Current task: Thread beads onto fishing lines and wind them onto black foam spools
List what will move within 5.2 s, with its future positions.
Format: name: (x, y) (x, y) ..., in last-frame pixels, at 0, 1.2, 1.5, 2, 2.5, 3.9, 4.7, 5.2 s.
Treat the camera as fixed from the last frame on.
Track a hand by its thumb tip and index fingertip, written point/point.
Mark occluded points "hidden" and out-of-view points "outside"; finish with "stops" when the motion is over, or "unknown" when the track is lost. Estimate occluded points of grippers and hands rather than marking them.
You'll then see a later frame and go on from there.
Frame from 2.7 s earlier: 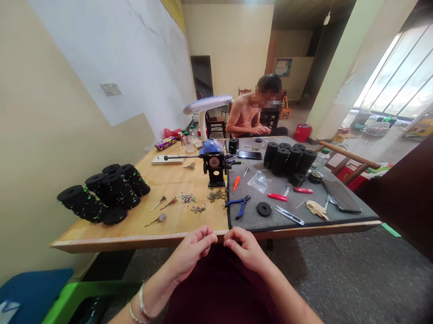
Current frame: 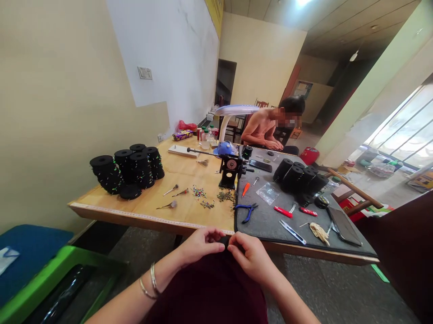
black foam spool: (225, 242) (227, 246) (229, 248) (225, 254) (228, 253) (235, 255) (233, 260) (232, 260)
beaded fishing line: hidden (226, 247) (228, 248) (225, 253) (226, 254) (232, 255) hidden hidden
left hand: (224, 248)/(225, 238) (227, 250)/(226, 245) (229, 250)/(226, 248) (227, 247)/(219, 249) (227, 250)/(224, 248) (233, 260)/(233, 245) (235, 255)/(233, 252) (234, 256)/(232, 249)

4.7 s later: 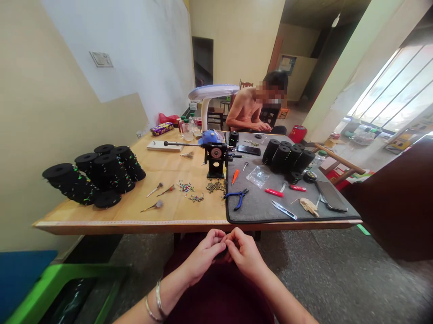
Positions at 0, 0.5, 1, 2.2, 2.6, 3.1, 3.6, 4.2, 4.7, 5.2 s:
black foam spool: (222, 252) (222, 252) (222, 252) (223, 254) (223, 253) (224, 253) (223, 245) (195, 237) (185, 236) (181, 235)
beaded fishing line: hidden hidden hidden (225, 251) (225, 249) (225, 247) (225, 245) (198, 236) (189, 236) (184, 234)
left hand: (228, 244)/(226, 240) (226, 245)/(224, 239) (226, 245)/(225, 242) (224, 250)/(225, 244) (226, 246)/(225, 242) (226, 247)/(226, 242) (222, 244)/(221, 240) (192, 234)/(194, 233) (181, 235)/(184, 234) (178, 233)/(180, 232)
right hand: (226, 240)/(227, 245) (225, 240)/(229, 244) (227, 243)/(224, 246) (226, 241)/(228, 246) (227, 241)/(228, 247) (227, 241)/(229, 248) (235, 230)/(233, 236) (212, 203)/(209, 204) (196, 193)/(195, 194) (192, 194)/(195, 193)

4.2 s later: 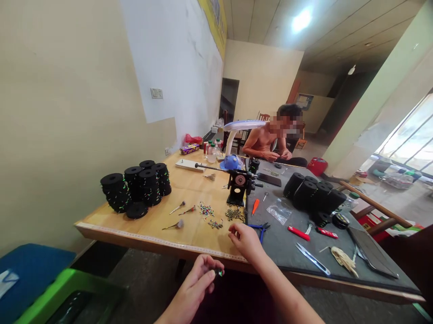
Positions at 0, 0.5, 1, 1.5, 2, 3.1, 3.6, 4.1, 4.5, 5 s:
black foam spool: (216, 273) (207, 270) (203, 268) (204, 267) (202, 268) (202, 266) (200, 261) (202, 266) (202, 268) (203, 271)
beaded fishing line: (220, 273) (211, 270) (207, 267) (207, 267) (204, 267) (205, 265) (204, 261) (209, 265) stops
left hand: (215, 269)/(216, 268) (204, 268)/(206, 266) (201, 265)/(202, 264) (201, 265)/(202, 264) (198, 264)/(200, 263) (199, 262)/(201, 262) (197, 262)/(199, 257) (204, 268)/(204, 258) (204, 270)/(204, 259) (205, 274)/(205, 260)
right hand: (232, 233)/(229, 234) (215, 218)/(213, 219) (211, 219)/(214, 218) (218, 215)/(216, 216) (220, 218)/(217, 217) (219, 220)/(217, 221) (219, 242)/(219, 245) (213, 265)/(216, 269) (214, 267)/(216, 271) (215, 269)/(216, 274)

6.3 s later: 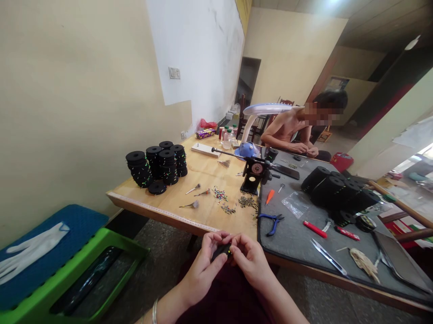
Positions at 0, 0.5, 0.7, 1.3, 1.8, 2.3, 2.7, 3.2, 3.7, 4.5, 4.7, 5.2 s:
black foam spool: (222, 252) (221, 250) (221, 250) (221, 247) (205, 234) (211, 242) (217, 245) (217, 251) stops
beaded fishing line: (229, 252) hidden hidden hidden (211, 231) (217, 238) (223, 243) hidden hidden (226, 253) (226, 253) hidden
left hand: (224, 253)/(224, 243) (224, 249)/(226, 243) (227, 250)/(226, 242) (225, 248)/(226, 241) (210, 236)/(204, 227) (214, 244)/(210, 240) (219, 252)/(214, 249) (220, 258)/(218, 254) (223, 263)/(220, 258) (220, 258)/(218, 255) stops
right hand: (230, 245)/(234, 253) (229, 248)/(233, 253) (229, 248)/(232, 253) (229, 242)/(233, 250) (235, 238)/(232, 243) (221, 245)/(219, 239) (229, 242)/(228, 243) (230, 252)/(228, 255) (232, 260)/(231, 260) stops

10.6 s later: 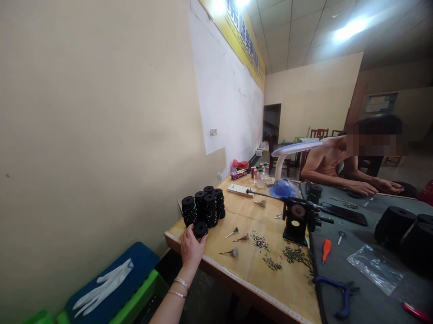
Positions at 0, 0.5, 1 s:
black foam spool: (200, 229) (202, 230) (220, 257)
left hand: (203, 233)/(195, 224) (205, 231)/(200, 225) (215, 254)/(222, 257)

